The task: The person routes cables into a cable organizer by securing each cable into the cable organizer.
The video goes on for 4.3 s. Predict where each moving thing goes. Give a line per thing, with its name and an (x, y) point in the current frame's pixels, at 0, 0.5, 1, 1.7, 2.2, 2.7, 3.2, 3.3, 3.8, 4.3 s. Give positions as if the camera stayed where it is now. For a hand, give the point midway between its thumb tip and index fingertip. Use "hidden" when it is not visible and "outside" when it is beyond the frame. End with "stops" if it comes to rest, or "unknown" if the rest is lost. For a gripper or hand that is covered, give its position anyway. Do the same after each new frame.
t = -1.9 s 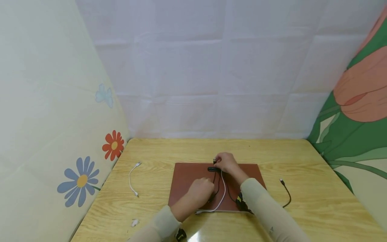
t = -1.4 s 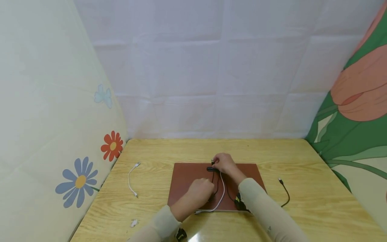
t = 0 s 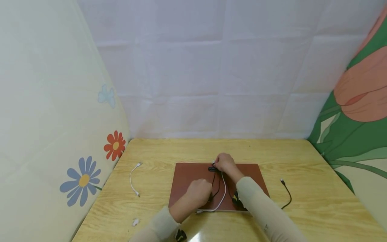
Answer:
left hand: (208, 198) (209, 197) (203, 192) (175, 176) (151, 177) (135, 181) (130, 184) stops
right hand: (218, 167) (220, 166) (231, 164) (239, 172) (238, 177) unknown

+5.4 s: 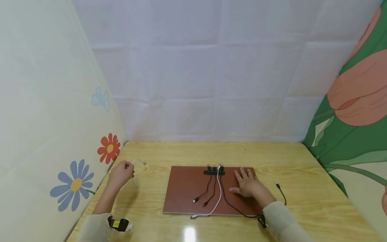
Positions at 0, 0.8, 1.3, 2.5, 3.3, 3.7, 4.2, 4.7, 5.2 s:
short white USB cable: (132, 165) (145, 164) (153, 165) (168, 166) (175, 167) (180, 166) (186, 168) (194, 175) (199, 180)
left hand: (131, 169) (146, 166) (154, 165) (171, 167) (178, 168) (181, 168) (189, 170) (197, 177) (200, 184)

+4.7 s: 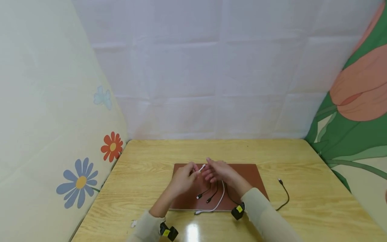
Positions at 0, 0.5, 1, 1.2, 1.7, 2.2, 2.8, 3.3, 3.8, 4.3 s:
short white USB cable: (198, 172) (202, 177) (205, 179) (206, 179) stops
left hand: (200, 174) (203, 181) (204, 184) stops

